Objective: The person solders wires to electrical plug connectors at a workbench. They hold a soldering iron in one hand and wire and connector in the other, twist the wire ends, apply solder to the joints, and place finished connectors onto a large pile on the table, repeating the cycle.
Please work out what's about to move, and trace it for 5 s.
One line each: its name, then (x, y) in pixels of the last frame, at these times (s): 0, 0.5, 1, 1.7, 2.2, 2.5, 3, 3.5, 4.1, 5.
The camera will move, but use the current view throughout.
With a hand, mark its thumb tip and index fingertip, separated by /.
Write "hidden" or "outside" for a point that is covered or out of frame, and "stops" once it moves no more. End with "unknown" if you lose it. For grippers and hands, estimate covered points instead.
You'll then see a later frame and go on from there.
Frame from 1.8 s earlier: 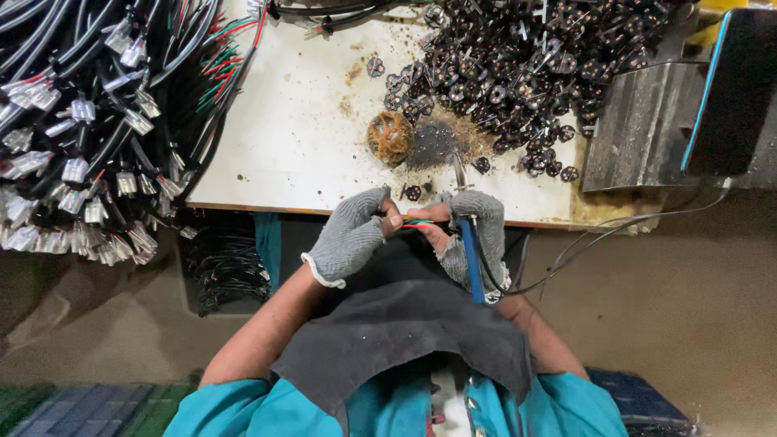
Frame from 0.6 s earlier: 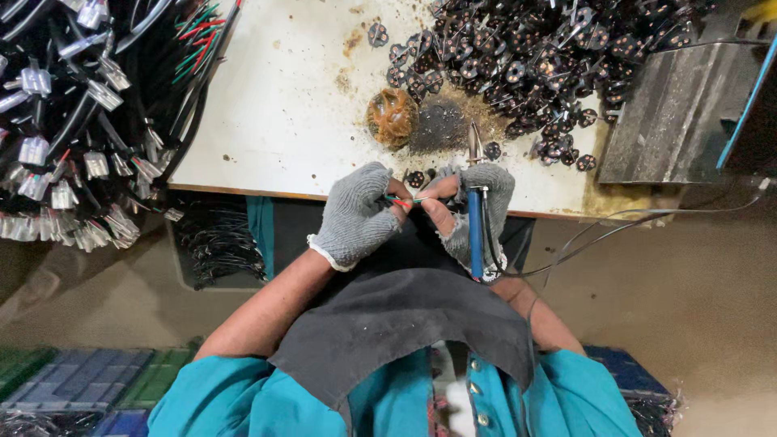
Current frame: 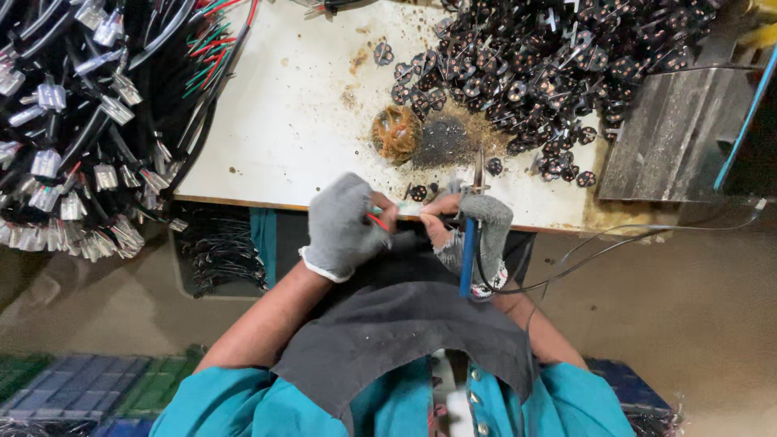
blue-handled soldering iron: (471, 225) (455, 215) (453, 212) (459, 248) (457, 254) (445, 256) (458, 256) (456, 257) (445, 256) (470, 210)
black cable with red and green wires: (374, 217) (355, 157) (357, 160) (398, 211) stops
left hand: (392, 204)/(379, 203) (379, 157)/(366, 159) (380, 157)/(367, 159) (401, 216)/(396, 205) stops
right hand: (426, 212)/(434, 212) (420, 211)/(426, 191) (419, 207)/(426, 188) (435, 263)/(441, 225) (438, 248)/(437, 234) (428, 248)/(440, 261) (441, 249)/(436, 234) (441, 255)/(434, 237) (433, 252)/(430, 253) (431, 211)/(438, 193)

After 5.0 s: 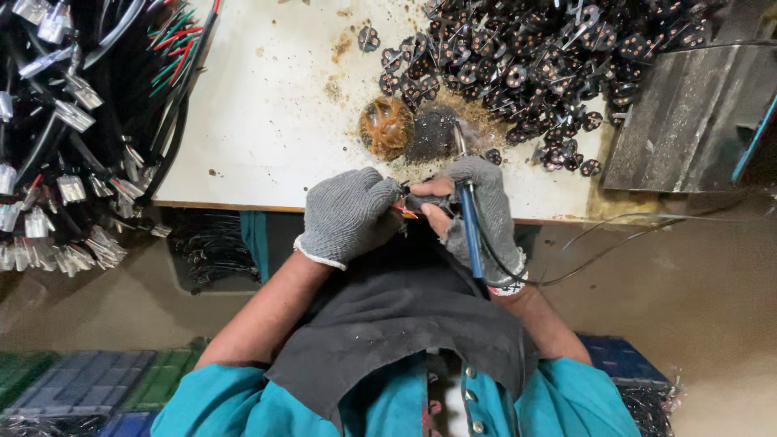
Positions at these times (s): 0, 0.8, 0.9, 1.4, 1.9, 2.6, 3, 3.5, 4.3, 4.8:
blue-handled soldering iron: (467, 204) (490, 219) (469, 217) (473, 229) (470, 224) (463, 223) (471, 226) (474, 224) (475, 212) (468, 225)
black cable with red and green wires: (397, 208) (389, 211) (387, 211) (398, 225) (394, 227) (391, 222) (398, 227) (396, 227) (327, 139) (353, 226)
round black plug connector: (406, 193) (405, 186) (406, 181) (416, 194) (415, 196) (411, 192) (417, 199) (416, 194) (326, 83) (387, 189)
left hand: (395, 212)/(392, 200) (390, 219)/(385, 216) (395, 218)/(390, 215) (396, 236)/(392, 228) (391, 241)/(387, 230) (388, 232)/(385, 221) (398, 232)/(394, 226) (400, 239)/(394, 229) (350, 144)/(336, 142) (370, 237)/(359, 228)
right hand: (427, 206)/(433, 187) (439, 218)/(455, 196) (417, 228)/(433, 204) (421, 224)/(427, 224) (419, 228)/(423, 224) (415, 229)/(440, 207) (416, 228)/(424, 225) (420, 236)/(444, 216) (429, 197)/(439, 199) (410, 223)/(424, 195)

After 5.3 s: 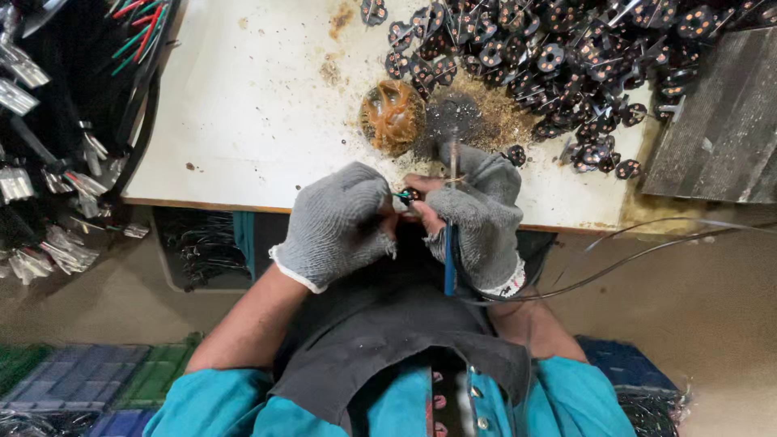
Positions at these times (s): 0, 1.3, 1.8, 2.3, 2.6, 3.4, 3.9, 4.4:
blue-handled soldering iron: (452, 218) (465, 260) (450, 260) (452, 262) (451, 261) (455, 261) (566, 192) (484, 219)
left hand: (395, 234)/(385, 215) (400, 200)/(391, 190) stops
right hand: (420, 206)/(419, 194) (430, 255)/(439, 237) (435, 259)/(436, 250) (440, 251)/(435, 241) (438, 257)/(439, 248) (437, 250)/(436, 241) (515, 162)/(538, 160) (451, 201)/(454, 193)

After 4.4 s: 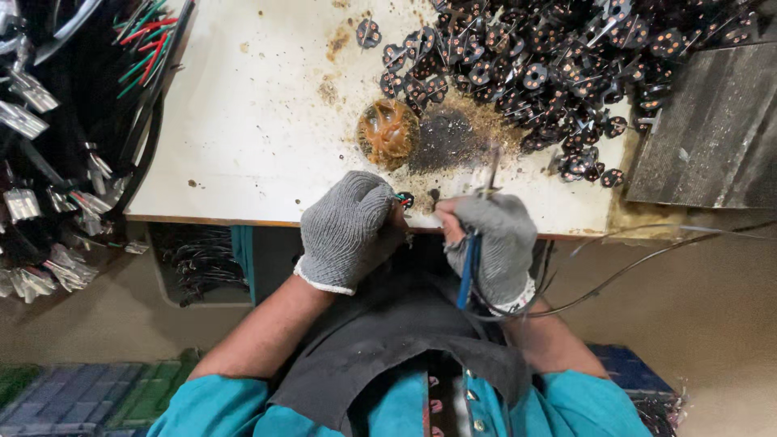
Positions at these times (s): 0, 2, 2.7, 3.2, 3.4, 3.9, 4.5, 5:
blue-handled soldering iron: (477, 228) (467, 202) (474, 224) (459, 243) (472, 231) (489, 245) (484, 234) (491, 242)
round black plug connector: hidden (434, 193) (416, 195) stops
black cable with red and green wires: hidden hidden (110, 69) (381, 260) (389, 239) (383, 239) (379, 241) (373, 249)
right hand: (445, 211)/(447, 204) (457, 185)/(455, 180) (417, 215)/(449, 216) (412, 242)/(428, 233) (406, 229)/(414, 226) (432, 241)/(433, 235) (423, 239)/(431, 233) (429, 232)/(437, 228)

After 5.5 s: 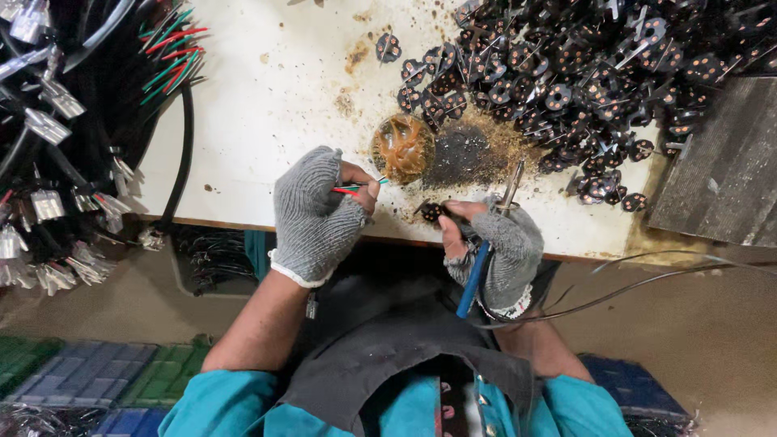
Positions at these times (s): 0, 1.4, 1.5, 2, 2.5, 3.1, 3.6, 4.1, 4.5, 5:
blue-handled soldering iron: (488, 240) (481, 284) (475, 285) (472, 286) (460, 284) (471, 280) (461, 278) (471, 282) (468, 275) (466, 273)
round black plug connector: (431, 211) (414, 219) stops
black cable with red and green wires: (344, 189) (399, 236) (400, 235) (400, 233) (401, 232) (400, 227) stops
left hand: (374, 187)/(359, 186) (403, 240)/(397, 226) (404, 238)/(398, 226) (409, 237)/(399, 222) (408, 239)/(401, 225) (409, 231)/(400, 222) (415, 230)/(402, 222) (416, 235)/(404, 222) (415, 231)/(399, 223) (419, 234)/(406, 220)
right hand: (447, 218)/(453, 205) (450, 280)/(452, 259) (450, 273)/(448, 259) (452, 277)/(447, 264) (436, 269)/(452, 287) (450, 271)/(447, 256) (438, 270)/(448, 274) (450, 267)/(448, 256) (446, 265)/(443, 253) (446, 261)/(444, 249)

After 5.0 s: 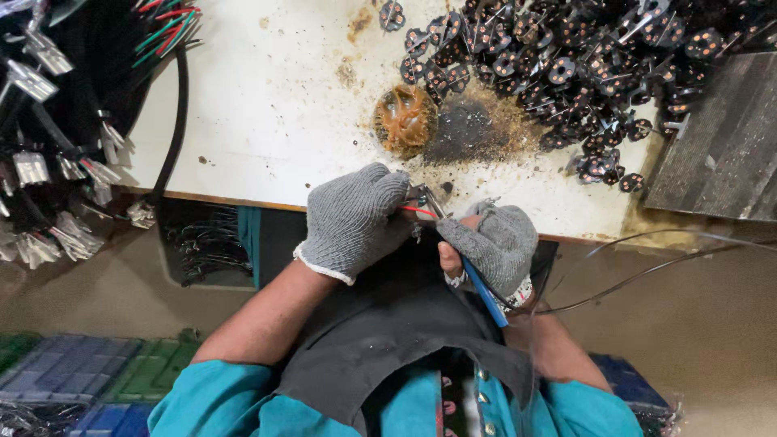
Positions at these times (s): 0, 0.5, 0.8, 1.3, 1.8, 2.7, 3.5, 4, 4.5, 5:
blue-handled soldering iron: (464, 256) (471, 246) (497, 217) (473, 215) (493, 237) (491, 236) (501, 236) (520, 218) (515, 210) (510, 209)
round black plug connector: (416, 195) (419, 192) (420, 193) (422, 199) (421, 183) (409, 187) (418, 177) (336, 87) (348, 73) (346, 70)
black cable with red and green wires: (402, 206) (402, 200) (403, 202) (402, 206) (399, 204) (406, 221) (410, 222) (344, 148) (342, 121) (344, 121)
left hand: (418, 216)/(405, 201) (412, 208)/(400, 191) (411, 206)/(405, 194) (406, 213)/(404, 195) (406, 215)/(401, 213) (405, 238)/(395, 225) (423, 237)/(414, 226) (369, 159)/(353, 157) (370, 128)/(355, 125) (372, 126)/(357, 123)
right hand: (443, 245)/(442, 232) (443, 233)/(451, 219) (483, 203)/(484, 189) (435, 198)/(454, 185) (427, 233)/(451, 214) (436, 217)/(443, 224) (441, 228)/(453, 216) (465, 204)/(521, 206) (457, 197)/(512, 193) (455, 197)/(505, 189)

